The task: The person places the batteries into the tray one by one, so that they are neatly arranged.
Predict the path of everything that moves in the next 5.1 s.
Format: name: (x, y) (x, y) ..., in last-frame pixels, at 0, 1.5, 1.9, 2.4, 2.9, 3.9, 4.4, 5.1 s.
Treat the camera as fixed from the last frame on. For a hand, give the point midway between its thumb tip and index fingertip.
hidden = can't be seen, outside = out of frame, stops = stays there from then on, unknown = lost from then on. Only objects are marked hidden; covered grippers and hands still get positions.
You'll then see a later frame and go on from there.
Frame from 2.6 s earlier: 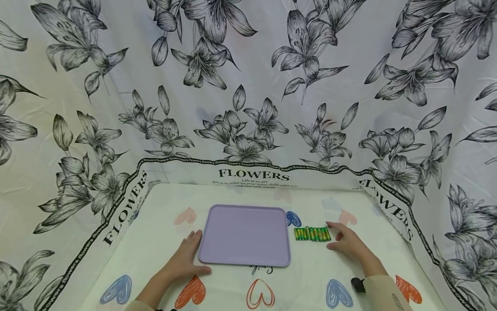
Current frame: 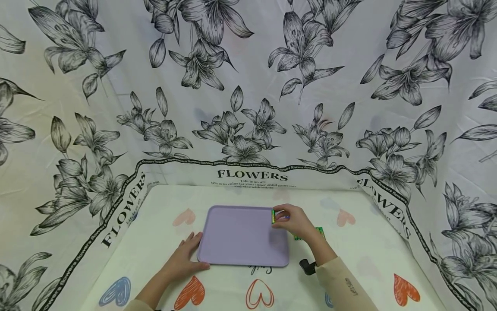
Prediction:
green and yellow battery: (273, 216) (224, 233) stops
right hand: (267, 219) (216, 238) (215, 237) (217, 231) (235, 222) (285, 226) (308, 228) (317, 237)

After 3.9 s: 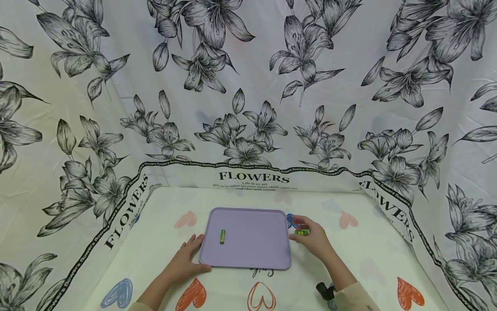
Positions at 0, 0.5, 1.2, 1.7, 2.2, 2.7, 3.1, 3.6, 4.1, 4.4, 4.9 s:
green and yellow battery: (324, 236) (324, 236) (324, 236) (326, 237) (327, 235) (318, 226) (307, 222) (284, 220) (259, 221) (247, 223) (231, 233)
right hand: (287, 228) (310, 230) (319, 239) (321, 240) (322, 238) (313, 229) (302, 224) (278, 222) (253, 224) (240, 227) (223, 237)

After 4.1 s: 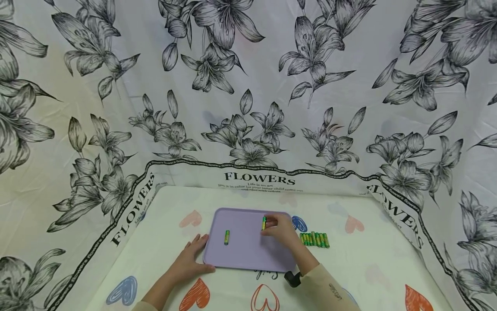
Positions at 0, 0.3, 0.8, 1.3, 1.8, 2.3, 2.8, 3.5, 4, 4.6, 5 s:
green and yellow battery: (264, 223) (252, 224) (236, 234) (232, 237) stops
right hand: (258, 226) (245, 228) (228, 237) (225, 240) (225, 237) (234, 225) (255, 220) (280, 223) (303, 227) (321, 241) (320, 242)

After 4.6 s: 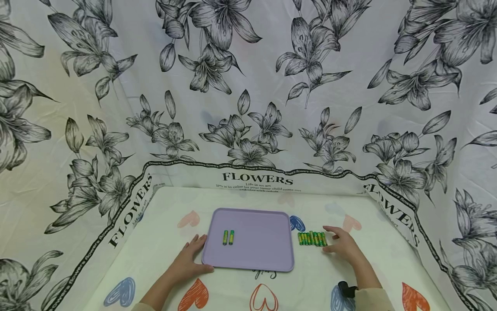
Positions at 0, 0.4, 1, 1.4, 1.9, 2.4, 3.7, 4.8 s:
green and yellow battery: (325, 239) (324, 239) (328, 238) (325, 230) (318, 226) (302, 225) (252, 230) (234, 237)
right hand: (319, 240) (318, 241) (323, 240) (320, 233) (312, 229) (296, 226) (244, 233) (226, 241)

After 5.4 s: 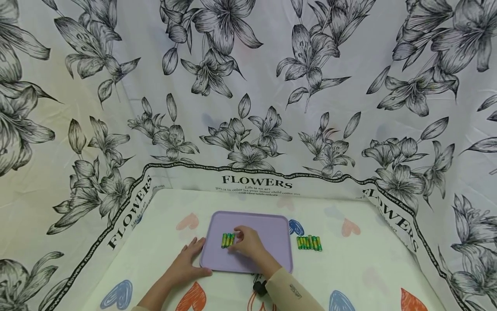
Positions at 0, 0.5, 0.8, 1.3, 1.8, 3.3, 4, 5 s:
green and yellow battery: (319, 244) (319, 244) (319, 244) (319, 244) hidden (320, 243) (313, 236) (276, 231)
right hand: (225, 240) (237, 231) (249, 227) (275, 228) (304, 235) (316, 247) (309, 239) (270, 234)

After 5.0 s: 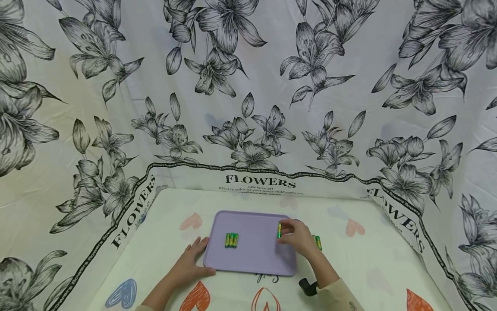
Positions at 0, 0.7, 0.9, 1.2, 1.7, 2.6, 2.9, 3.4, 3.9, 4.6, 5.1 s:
green and yellow battery: (280, 231) (250, 233) (246, 236) (241, 239) stops
right hand: (274, 233) (244, 237) (239, 238) (235, 243) (232, 244) (240, 231) (251, 224) (278, 228) (308, 234) (312, 244) (316, 240)

